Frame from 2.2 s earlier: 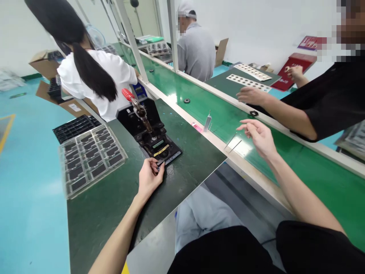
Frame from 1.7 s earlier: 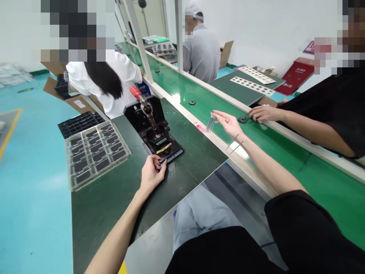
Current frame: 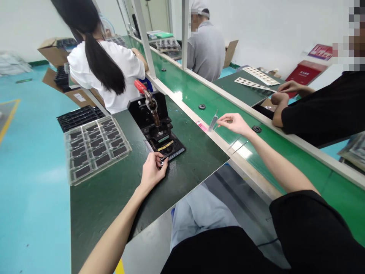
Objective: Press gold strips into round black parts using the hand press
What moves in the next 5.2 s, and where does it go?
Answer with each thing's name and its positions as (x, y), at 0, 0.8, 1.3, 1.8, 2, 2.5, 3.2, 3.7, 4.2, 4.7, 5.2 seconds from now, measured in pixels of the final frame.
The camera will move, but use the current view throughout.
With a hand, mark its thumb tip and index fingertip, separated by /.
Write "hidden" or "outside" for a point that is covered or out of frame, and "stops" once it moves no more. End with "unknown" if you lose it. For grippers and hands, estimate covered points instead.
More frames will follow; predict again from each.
round black plastic part: (202, 107) (202, 107) (209, 112) (263, 119) (235, 162) (182, 172) stops
thin metal pick tool: hidden (234, 111) hidden hidden hidden (203, 152) (195, 143) (191, 137) (192, 156) (192, 157) hidden
left hand: (166, 159)/(162, 158) (166, 159)/(162, 159) (166, 160)/(163, 161) (171, 164)/(169, 165) (188, 175)/(188, 168) (181, 169)/(185, 165) (189, 178)/(185, 167) (189, 176)/(183, 164) (189, 175)/(182, 161) stops
right hand: (215, 123)/(217, 124) (229, 108)/(228, 114) (204, 115)/(208, 114) (260, 124)/(267, 139) (238, 165)/(246, 180) (197, 153)/(191, 156) (171, 146)/(170, 149) (176, 142)/(176, 146) (183, 161)/(187, 166) (184, 162)/(186, 166) (183, 164)/(184, 170)

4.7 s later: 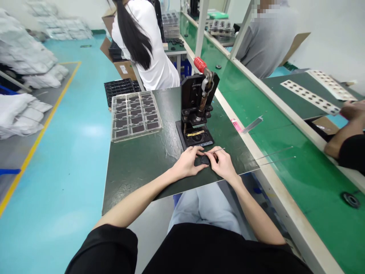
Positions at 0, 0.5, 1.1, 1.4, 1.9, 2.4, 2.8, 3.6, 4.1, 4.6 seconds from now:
thin metal pick tool: (217, 151) hidden hidden hidden (223, 152) (226, 165) (228, 168) (221, 147) (217, 150) (245, 146)
left hand: (206, 166)/(204, 151) (206, 166)/(203, 151) (204, 166)/(201, 150) (203, 166)/(200, 152) (206, 165)/(202, 155) (217, 176)/(216, 180) (214, 174)/(213, 175) (208, 166)/(206, 150) stops
right hand: (207, 153)/(207, 158) (205, 154)/(204, 160) (203, 153)/(201, 158) (202, 153)/(201, 159) (223, 150)/(215, 144) (227, 167)/(226, 152) (220, 167)/(218, 172) (211, 151)/(212, 156) (210, 153)/(212, 159) (237, 147)/(230, 147)

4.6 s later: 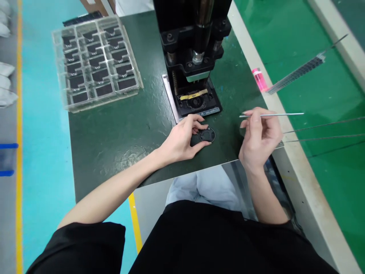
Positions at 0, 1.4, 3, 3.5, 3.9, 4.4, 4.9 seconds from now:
round black plastic part: (206, 136) (200, 99) (197, 102) (197, 102) (197, 102) (220, 117) (261, 145)
thin metal pick tool: (271, 115) hidden hidden (249, 68) hidden hidden hidden
red-handled press lever: hidden hidden hidden (248, 4) outside hidden hidden
left hand: (209, 144)/(204, 124) (181, 105)/(181, 102) (192, 115)/(178, 102) (193, 115)/(177, 104) (192, 115)/(177, 104) (186, 114)/(175, 102) (186, 111)/(172, 99)
right hand: (257, 116)/(244, 116) (195, 109)/(198, 94) unknown

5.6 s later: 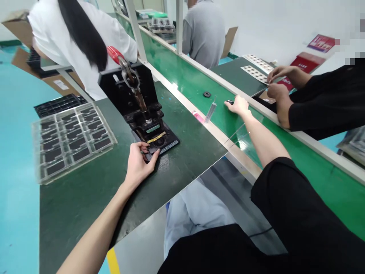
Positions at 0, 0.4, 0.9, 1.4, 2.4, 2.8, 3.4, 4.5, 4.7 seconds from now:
round black plastic part: (206, 94) (209, 97) (199, 118) (176, 163) (170, 167) stops
thin metal pick tool: hidden hidden (247, 126) (235, 135) (212, 150) (234, 146) (279, 164) (249, 141) (248, 141)
left hand: (157, 152)/(146, 146) (158, 152)/(147, 146) (159, 153)/(149, 148) (182, 173)/(181, 157) (180, 169)/(178, 158) (179, 168)/(176, 158) stops
right hand: (223, 103)/(231, 99) (210, 104)/(208, 97) (234, 120)/(243, 122) (188, 164)/(188, 165) (214, 154)/(213, 148) (235, 144)/(236, 148) (263, 146)/(266, 153) (230, 136)/(232, 135) (232, 134)/(235, 141)

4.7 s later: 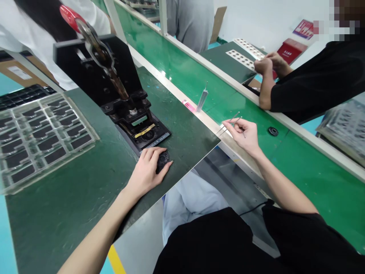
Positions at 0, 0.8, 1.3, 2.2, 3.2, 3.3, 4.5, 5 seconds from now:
thin metal pick tool: (240, 129) (231, 125) (219, 105) (215, 104) (210, 114) hidden hidden (210, 105)
long thin metal strip: (229, 123) (226, 121) (214, 92) (203, 100) (207, 100) stops
right hand: (224, 123)/(227, 130) (224, 121)/(227, 129) (205, 99)/(209, 105) (201, 102)/(208, 99) (209, 115)/(207, 117) (210, 114)/(208, 117) (224, 93)/(225, 97) (204, 99)/(209, 100)

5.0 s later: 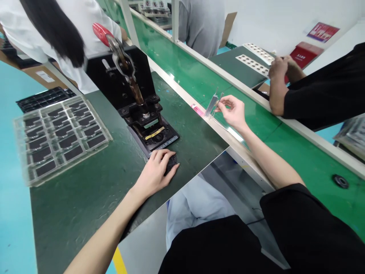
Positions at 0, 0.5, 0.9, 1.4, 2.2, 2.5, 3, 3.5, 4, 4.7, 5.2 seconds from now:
thin metal pick tool: (220, 109) hidden hidden hidden hidden hidden (230, 124) hidden hidden hidden (230, 128)
right hand: (214, 103)/(218, 104) (227, 95)/(229, 99) (216, 99)/(220, 102) (216, 107)/(217, 107) (216, 118)/(217, 118) (220, 125)/(219, 128) (230, 118)/(232, 120) (229, 124)/(231, 127) (229, 131)/(228, 127) (220, 122)/(219, 125) (224, 120)/(226, 122)

